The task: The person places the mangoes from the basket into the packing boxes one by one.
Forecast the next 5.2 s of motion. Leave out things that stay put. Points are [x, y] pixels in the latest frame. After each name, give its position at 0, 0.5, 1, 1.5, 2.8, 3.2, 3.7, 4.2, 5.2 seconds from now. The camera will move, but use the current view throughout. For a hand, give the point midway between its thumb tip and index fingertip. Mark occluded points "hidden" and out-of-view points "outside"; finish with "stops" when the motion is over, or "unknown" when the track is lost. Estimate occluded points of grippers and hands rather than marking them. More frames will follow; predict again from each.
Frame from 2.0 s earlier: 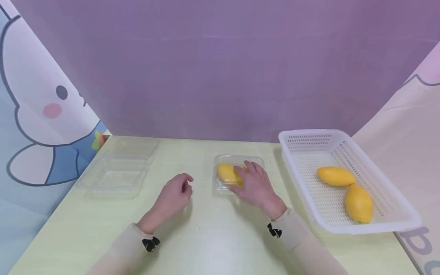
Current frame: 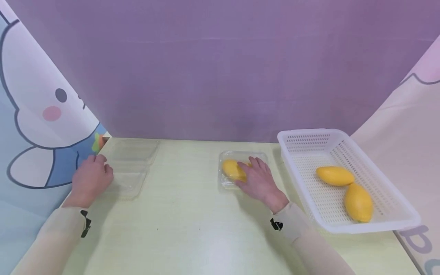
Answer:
open clear plastic clamshell box: [124, 169] [124, 169] [124, 169] [124, 170] [141, 171] [149, 170] [157, 171] [162, 171] [171, 170]
left hand: [103, 164] [93, 166] [89, 170] [89, 175] [109, 173] [117, 173] [125, 173] [132, 172] [143, 173]
right hand: [235, 173] [236, 172] [236, 171] [239, 171] [262, 165] [272, 164] [285, 159] [300, 155] [322, 161]

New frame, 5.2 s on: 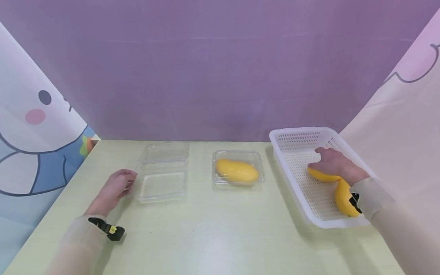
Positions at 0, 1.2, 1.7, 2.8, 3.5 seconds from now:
open clear plastic clamshell box: [164, 172] [171, 173] [172, 174] [177, 175] [180, 176]
small yellow mango: [324, 173] [322, 171] [319, 174] [315, 174] [306, 168]
left hand: [134, 175] [142, 177] [142, 178] [148, 177] [150, 178]
right hand: [312, 159] [315, 169] [309, 173] [303, 172] [293, 165]

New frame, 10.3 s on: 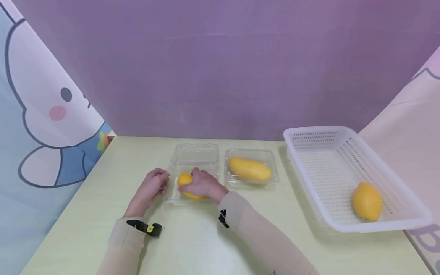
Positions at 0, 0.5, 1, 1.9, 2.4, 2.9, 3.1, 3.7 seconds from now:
right hand: [184, 183] [183, 184] [183, 180] [195, 176] [213, 172] [233, 166] [243, 163] [272, 156]

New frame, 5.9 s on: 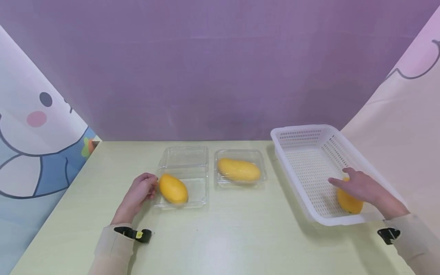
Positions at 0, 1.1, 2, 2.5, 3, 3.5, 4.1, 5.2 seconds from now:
plump yellow mango: [350, 196] [345, 195] [339, 198] [338, 197] [337, 190] [333, 185] [326, 179] [310, 170]
right hand: [339, 176] [332, 184] [326, 192] [325, 189] [324, 183] [318, 178] [312, 171] [299, 159]

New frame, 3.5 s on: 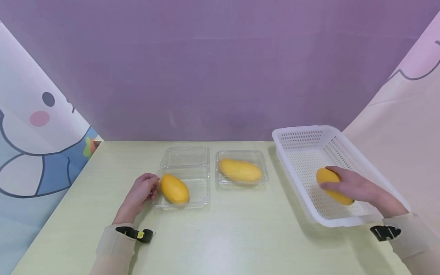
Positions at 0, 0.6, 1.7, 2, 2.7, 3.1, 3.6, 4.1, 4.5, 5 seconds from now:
plump yellow mango: [335, 186] [328, 180] [312, 171] [308, 173] [296, 176] [287, 177] [269, 178] [256, 176] [245, 175] [232, 171]
right hand: [320, 179] [314, 172] [301, 160] [297, 161] [286, 162] [278, 163] [261, 164] [248, 162] [237, 161] [224, 157]

